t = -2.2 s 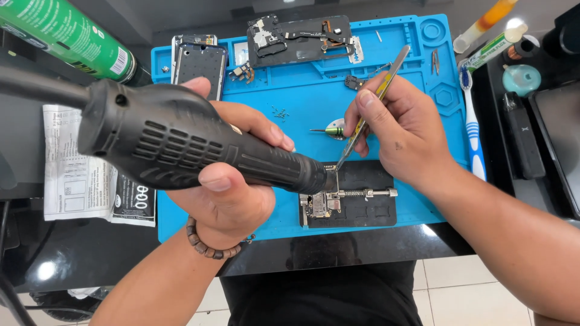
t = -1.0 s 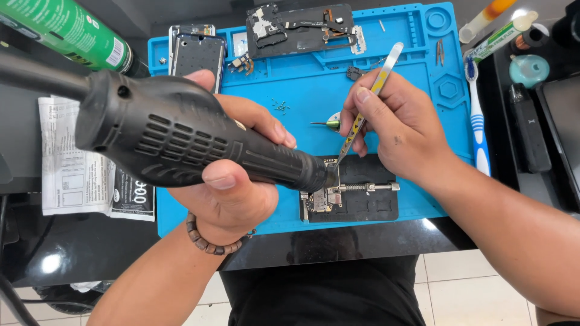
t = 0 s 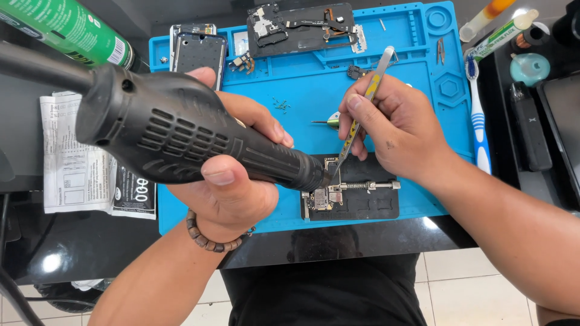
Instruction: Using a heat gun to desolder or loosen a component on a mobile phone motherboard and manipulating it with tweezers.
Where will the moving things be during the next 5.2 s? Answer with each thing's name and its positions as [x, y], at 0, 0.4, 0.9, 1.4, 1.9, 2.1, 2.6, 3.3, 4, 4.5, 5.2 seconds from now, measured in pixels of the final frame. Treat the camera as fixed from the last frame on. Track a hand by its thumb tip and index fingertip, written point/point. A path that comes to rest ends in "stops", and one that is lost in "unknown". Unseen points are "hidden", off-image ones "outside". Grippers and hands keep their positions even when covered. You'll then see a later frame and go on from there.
black hot air gun: [192, 137] [193, 136] [193, 139] [196, 138] [203, 143] [201, 143] [196, 143] [189, 138] [186, 132] [194, 133] [194, 134]
metal tweezers with yellow markings: [363, 107] [363, 107] [363, 108] [367, 106] [367, 102] [367, 103] [370, 101] [374, 98] [376, 98] stops
left hand: [221, 159]/[241, 111] [225, 159]/[223, 96] [226, 166]/[212, 86] [226, 163]/[233, 101] [233, 165]/[227, 104] [228, 164]/[239, 110] [225, 161]/[222, 98] [225, 159]/[233, 101] [224, 157]/[219, 93] [225, 158]/[218, 86] [225, 158]/[202, 83]
right hand: [350, 96]/[350, 114] [349, 99]/[348, 115] [349, 98]/[350, 115] [351, 96]/[351, 113] [353, 97]/[352, 113] [354, 96]/[353, 113] [355, 95]/[354, 112] [362, 90]/[359, 104] [365, 87]/[358, 103] stops

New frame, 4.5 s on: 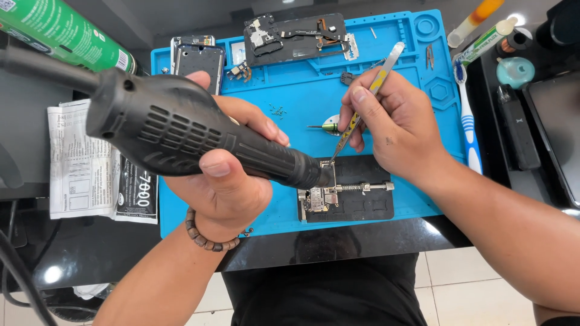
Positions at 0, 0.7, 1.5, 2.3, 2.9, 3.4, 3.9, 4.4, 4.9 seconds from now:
black hot air gun: [192, 135] [191, 136] [192, 140] [195, 142] [196, 144] [195, 146] [202, 146] stops
left hand: [219, 156]/[214, 92] [219, 156]/[199, 90] [212, 157]/[221, 104] [218, 162]/[215, 99] [222, 167]/[208, 97] [230, 167]/[220, 105] [236, 168]/[211, 92] [232, 168]/[225, 108] [232, 171]/[208, 92]

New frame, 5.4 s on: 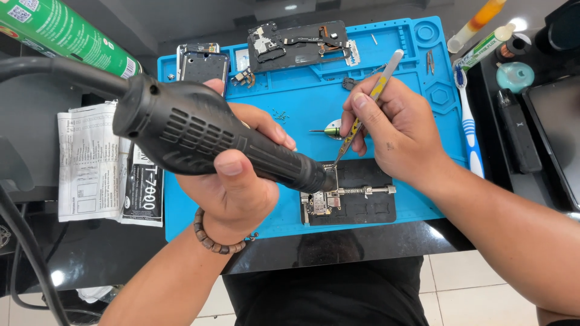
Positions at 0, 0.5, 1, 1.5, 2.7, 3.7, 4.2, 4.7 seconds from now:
black hot air gun: [210, 138] [202, 137] [197, 137] [183, 138] [175, 145] [184, 150] [192, 148] [196, 142]
left hand: [234, 155]/[217, 90] [223, 155]/[210, 87] [224, 157]/[206, 86] [203, 163]/[188, 88] [185, 169]/[188, 88] [205, 172]/[222, 115] [202, 172]/[210, 104] [204, 159]/[212, 100]

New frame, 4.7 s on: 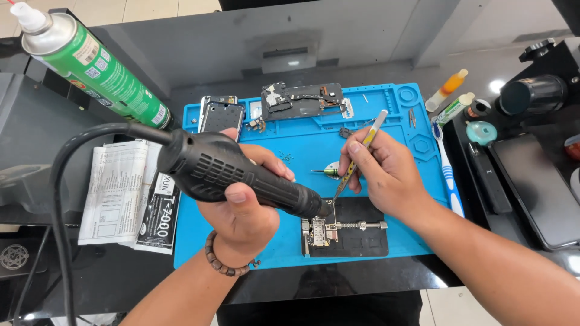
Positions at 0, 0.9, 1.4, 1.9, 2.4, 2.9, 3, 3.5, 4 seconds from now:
black hot air gun: [231, 174] [229, 176] [240, 179] [233, 182] [235, 179] [240, 182] stops
left hand: [241, 185]/[242, 144] [240, 188]/[243, 139] [249, 191]/[252, 155] [246, 194]/[254, 159] [244, 191]/[240, 142] [253, 193]/[250, 154] [251, 195]/[246, 149] [251, 197]/[242, 145] [253, 197]/[262, 165]

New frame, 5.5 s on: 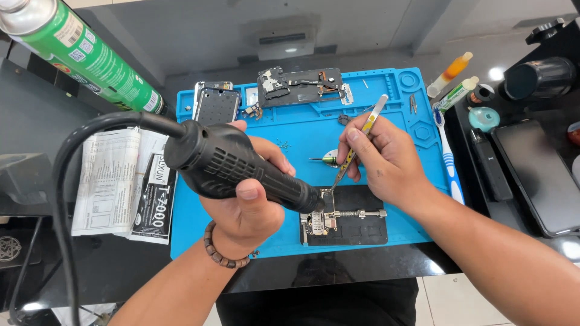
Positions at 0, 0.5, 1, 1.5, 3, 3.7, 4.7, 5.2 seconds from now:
left hand: [252, 180]/[254, 148] [246, 180]/[254, 148] [245, 183]/[250, 145] [250, 185]/[259, 152] [251, 187]/[254, 148] [258, 193]/[259, 150] [262, 198]/[243, 141] [253, 196]/[260, 154]

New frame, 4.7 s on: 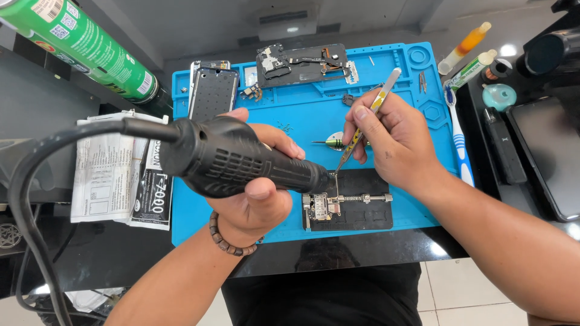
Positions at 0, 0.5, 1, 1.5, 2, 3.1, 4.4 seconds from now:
black hot air gun: [236, 162] [228, 158] [231, 157] [230, 155] [237, 154] [236, 152] [228, 152]
left hand: [261, 183]/[240, 123] [250, 181]/[259, 136] [259, 184]/[250, 131] [259, 185]/[251, 130] [261, 180]/[260, 135] [255, 166]/[251, 122] [244, 162]/[244, 119]

